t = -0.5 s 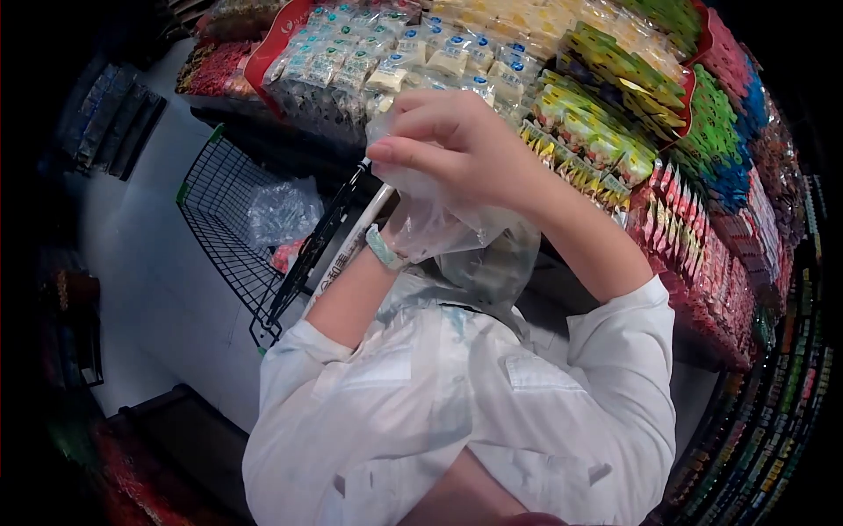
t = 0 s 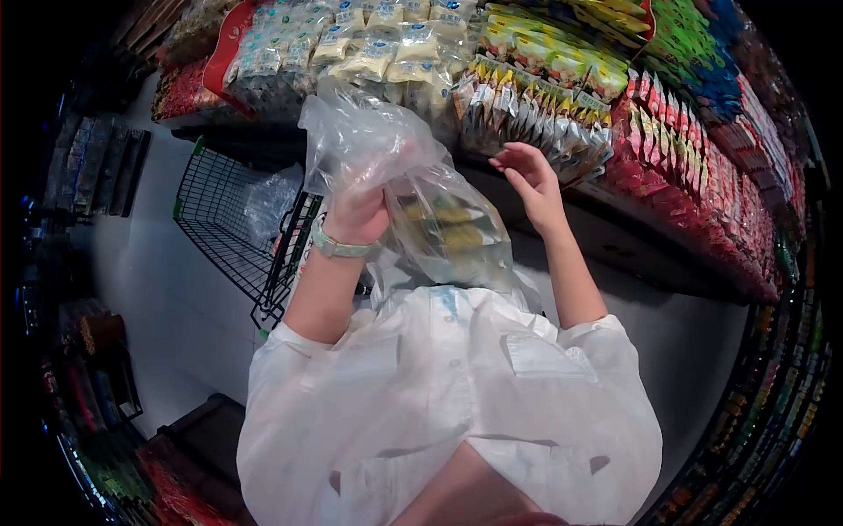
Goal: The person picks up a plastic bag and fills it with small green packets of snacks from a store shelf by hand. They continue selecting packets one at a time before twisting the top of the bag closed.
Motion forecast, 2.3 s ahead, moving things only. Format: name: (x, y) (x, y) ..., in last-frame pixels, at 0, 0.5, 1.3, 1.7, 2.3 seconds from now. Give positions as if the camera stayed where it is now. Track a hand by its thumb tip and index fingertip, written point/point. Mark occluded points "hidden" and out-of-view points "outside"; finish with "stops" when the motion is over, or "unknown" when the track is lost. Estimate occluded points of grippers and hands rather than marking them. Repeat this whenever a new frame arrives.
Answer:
clear plastic bag of green snack packets: (428, 210) (441, 195) (346, 209) (301, 199) (224, 170)
left hand: (389, 149)/(406, 139) (392, 152)/(400, 133) (284, 191)/(292, 173) (161, 152)/(197, 126) (125, 146)/(139, 147)
right hand: (506, 171)/(505, 144) (458, 266)/(447, 215) (378, 260)/(368, 228) (333, 209)/(336, 170) (269, 184)/(264, 201)

